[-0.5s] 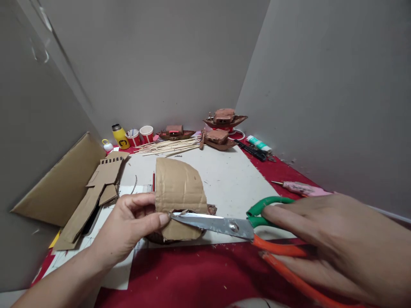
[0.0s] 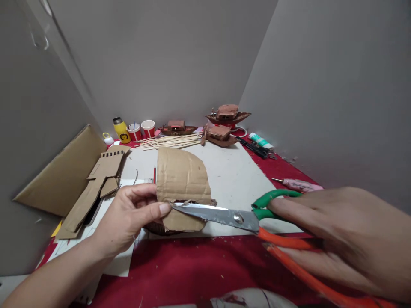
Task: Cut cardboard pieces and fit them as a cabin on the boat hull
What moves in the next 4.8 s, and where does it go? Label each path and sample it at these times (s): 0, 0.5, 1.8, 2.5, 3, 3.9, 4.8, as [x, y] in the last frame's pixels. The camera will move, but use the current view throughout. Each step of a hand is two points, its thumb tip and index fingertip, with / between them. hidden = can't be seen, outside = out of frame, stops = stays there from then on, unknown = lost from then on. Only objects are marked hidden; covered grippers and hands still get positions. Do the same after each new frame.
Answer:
curved brown cardboard piece: [183, 190] [181, 190] [180, 193] [178, 194] [154, 169] [181, 193] [173, 180]
scissors with green and orange handles: [258, 224] [260, 224] [262, 225] [263, 222] [245, 232] [219, 245] [219, 245]
left hand: [172, 208]/[175, 191] [172, 206]/[174, 192] [171, 208]/[172, 197] [170, 206]/[169, 194] [145, 184]/[146, 172] [167, 212]/[172, 188] [173, 197]/[173, 180]
right hand: [270, 237]/[287, 236] [276, 239]/[287, 231] [281, 229]/[296, 235] [287, 230]/[296, 237] unknown

